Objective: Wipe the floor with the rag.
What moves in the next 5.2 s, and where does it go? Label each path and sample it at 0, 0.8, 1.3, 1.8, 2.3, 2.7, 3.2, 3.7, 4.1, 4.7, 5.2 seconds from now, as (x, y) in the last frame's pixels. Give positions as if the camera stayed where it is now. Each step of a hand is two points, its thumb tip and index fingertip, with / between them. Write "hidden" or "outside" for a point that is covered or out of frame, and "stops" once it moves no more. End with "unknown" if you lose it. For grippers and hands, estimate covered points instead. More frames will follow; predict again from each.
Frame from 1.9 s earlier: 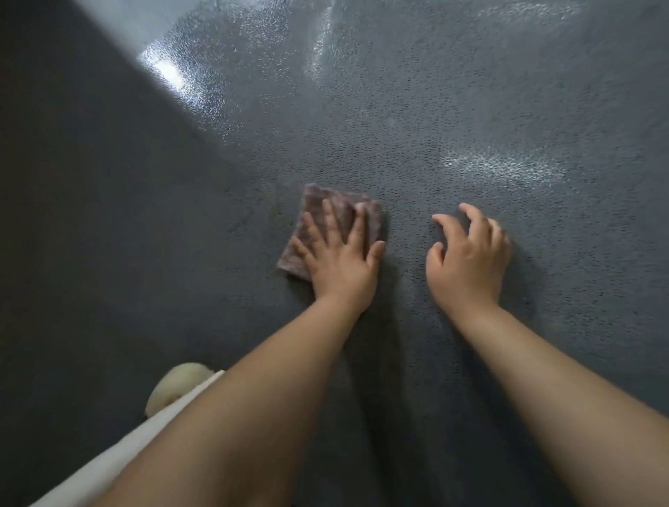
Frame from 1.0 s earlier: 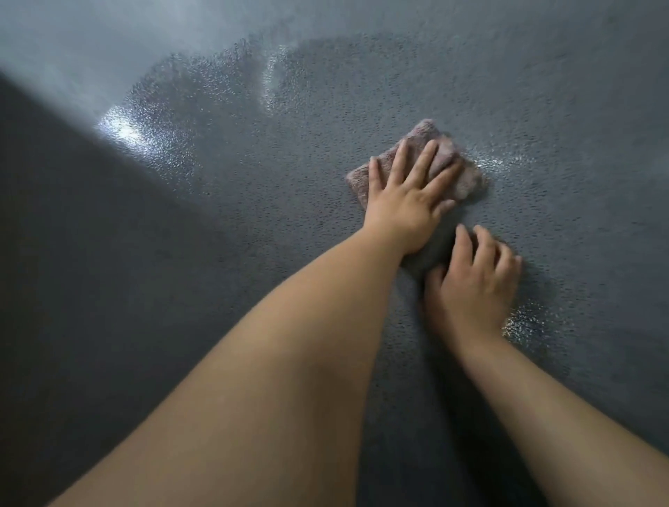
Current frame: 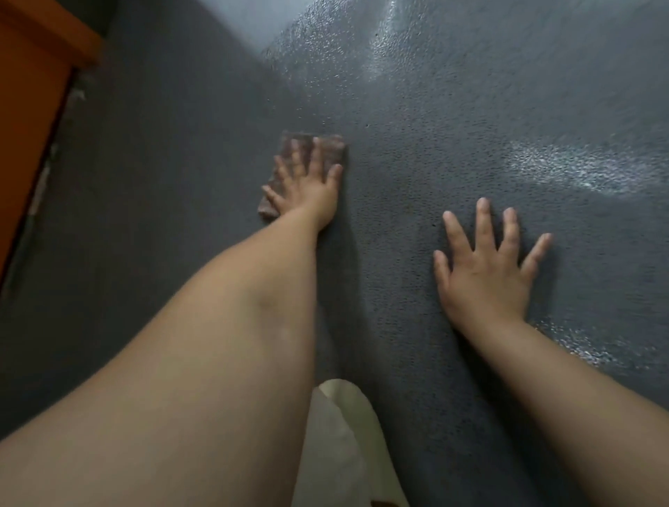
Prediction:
brownish-pink folded rag: (303, 172) (230, 225) (307, 257) (371, 253) (513, 355) (570, 457) outside (528, 369) (453, 315) (213, 331) (275, 290)
left hand: (336, 165)/(314, 140) (254, 209)/(228, 197) (348, 245)/(314, 218) (405, 263)/(392, 223) (584, 393)/(569, 333) outside/(563, 408) outside/(603, 487) (566, 434)/(575, 365) (498, 361)/(500, 305) (244, 317)/(215, 305) (302, 293)/(280, 261)
right hand: (436, 250)/(449, 208) (437, 250)/(450, 211) (458, 263)/(465, 221) (516, 313)/(525, 275) (590, 378)/(593, 332) outside outside (600, 379)/(590, 361) (506, 318)/(510, 292) (448, 327)/(463, 278) (451, 324)/(464, 276)

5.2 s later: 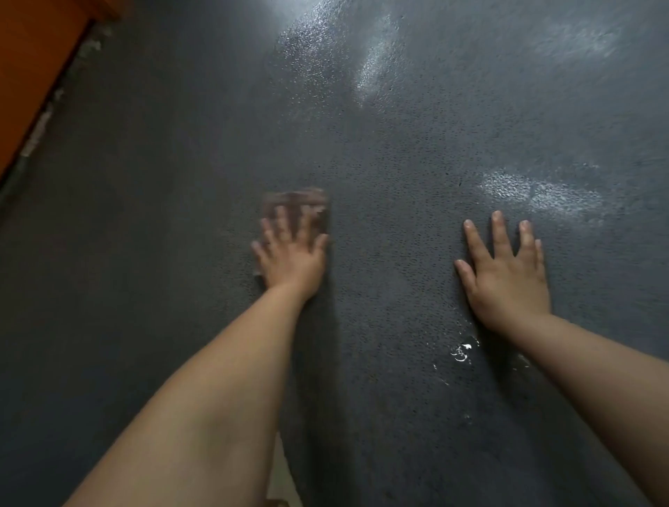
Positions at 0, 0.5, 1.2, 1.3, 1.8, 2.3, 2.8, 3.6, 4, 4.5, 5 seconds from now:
brownish-pink folded rag: (294, 230) (380, 301) (326, 302) (376, 325) (525, 384) (524, 371) (514, 362) (639, 409) (581, 397) outside (635, 424)
left hand: (320, 233)/(300, 204) (429, 308)/(397, 273) (368, 302)/(335, 278) (432, 335)/(394, 308) (500, 389)/(525, 335) (466, 387)/(451, 324) (461, 376)/(452, 313) (472, 428)/(456, 329) stops
right hand: (459, 257)/(471, 217) (473, 255)/(472, 220) (502, 259)/(488, 233) (522, 267)/(506, 242) (597, 351)/(579, 326) (473, 403)/(486, 337) (456, 378)/(466, 327) (565, 412)/(608, 374) (524, 425)/(528, 369) outside (566, 441)/(587, 382)

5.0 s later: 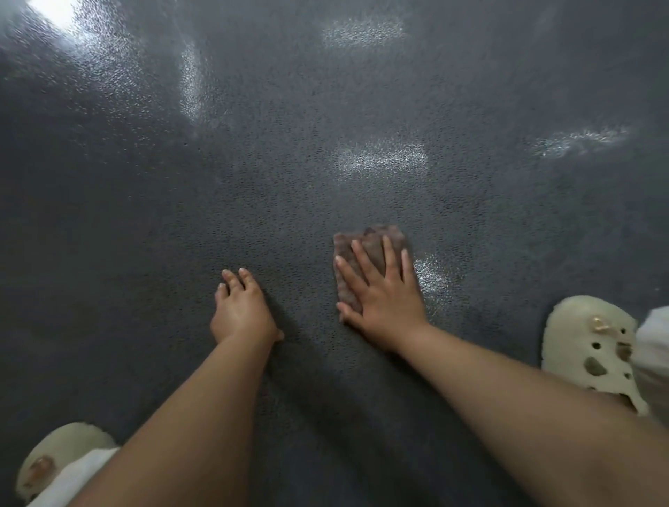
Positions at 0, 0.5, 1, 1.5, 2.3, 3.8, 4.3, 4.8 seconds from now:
brownish-pink folded rag: (373, 268) (478, 211) (434, 305) (568, 205) (538, 166) (630, 149) (631, 149) outside
left hand: (279, 331)/(236, 263) (279, 333)/(235, 263) (325, 307)/(315, 242) (496, 323)/(467, 246) (490, 324)/(462, 245) (581, 246)/(563, 181) (595, 254)/(573, 179) (592, 256)/(574, 180)
right hand: (338, 303)/(343, 257) (436, 227)/(455, 189) (393, 329)/(409, 287) (521, 221)/(539, 187) (509, 203)/(497, 162) (609, 174)/(600, 143) (591, 169)/(597, 130) outside

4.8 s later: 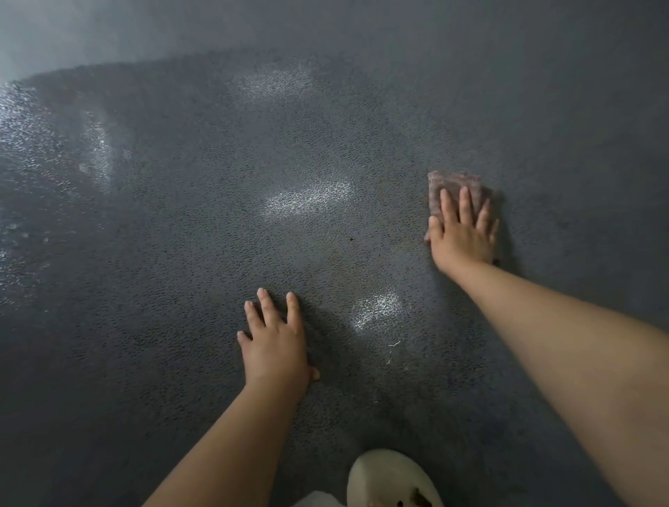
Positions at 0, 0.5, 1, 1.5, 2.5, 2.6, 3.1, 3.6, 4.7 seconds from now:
brownish-pink folded rag: (458, 208) (373, 283) (426, 309) (530, 344) outside outside (390, 376) (411, 360) (506, 315)
left hand: (316, 365)/(286, 285) (318, 366)/(285, 289) (320, 395)/(310, 326) (336, 419)/(331, 341) outside/(349, 470) outside/(378, 444) (419, 381)/(394, 322) (457, 358)/(420, 311) (551, 350)/(547, 301)
right hand: (433, 217)/(446, 189) (371, 323)/(361, 290) (384, 335)/(389, 300) (494, 359)/(511, 325) (568, 404)/(526, 382) (569, 408)/(523, 372) (488, 333)/(471, 323) (552, 335)/(529, 315) (561, 357)/(559, 331)

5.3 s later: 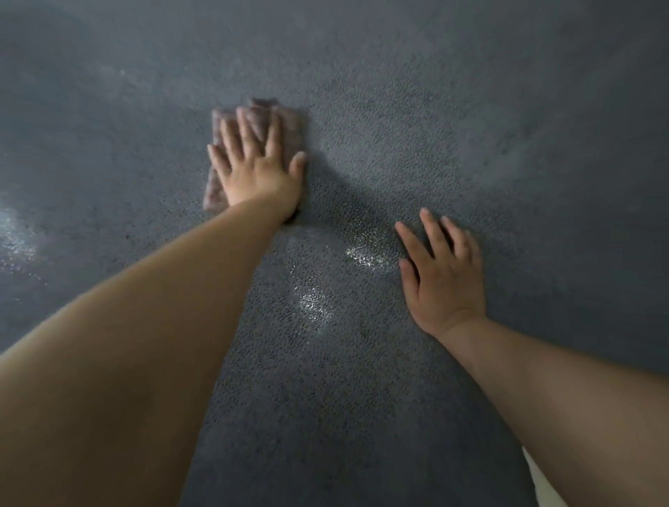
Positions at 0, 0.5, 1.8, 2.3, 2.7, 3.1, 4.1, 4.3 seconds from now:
brownish-pink folded rag: (256, 159) (389, 311) (356, 349) (248, 459) (388, 420) (224, 493) (351, 396) (398, 328)
left hand: (302, 146)/(269, 107) (446, 349)/(422, 303) (409, 388)/(384, 319) (301, 414)/(247, 394) (429, 482)/(411, 421) (274, 447)/(219, 431) outside/(299, 444) outside/(315, 449)
right hand: (405, 255)/(404, 221) (443, 240)/(433, 216) (437, 325)/(441, 297) (435, 327)/(441, 294) (434, 330)/(439, 293) (384, 423)/(380, 384) (317, 435)/(317, 370) (363, 353)/(372, 295)

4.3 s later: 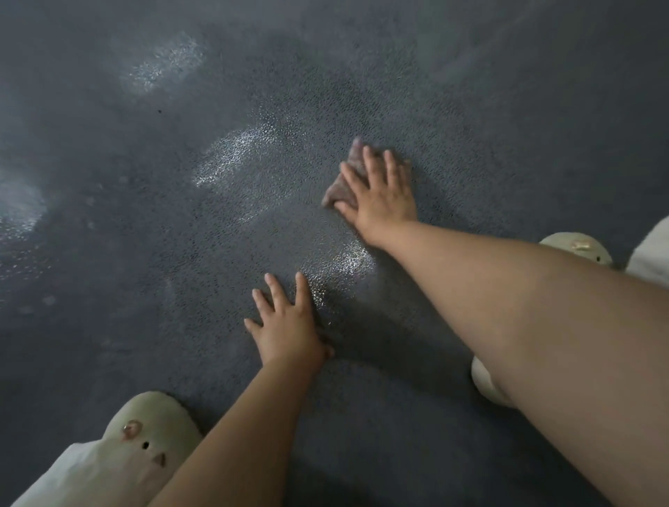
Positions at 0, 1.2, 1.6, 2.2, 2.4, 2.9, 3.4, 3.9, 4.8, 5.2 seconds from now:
brownish-pink folded rag: (365, 182) (406, 263) (260, 345) (249, 257) (277, 325) (249, 301) (173, 384) (175, 377) (163, 262) (192, 391)
left hand: (333, 346)/(295, 267) (321, 336)/(297, 269) (198, 373)/(168, 309) (197, 392)/(160, 310) (197, 391)/(160, 311) (169, 401)/(148, 331) (94, 480)/(30, 388) (128, 465)/(80, 383) (107, 438)/(42, 394) (113, 433)/(50, 390)
right hand: (337, 200)/(346, 157) (362, 260)/(398, 251) (251, 391)/(236, 350) (220, 287)/(224, 247) (267, 366)/(255, 323) (218, 333)/(226, 283) (210, 395)/(213, 373) (172, 386)/(184, 356) (130, 307)/(139, 252) (158, 445)/(171, 392)

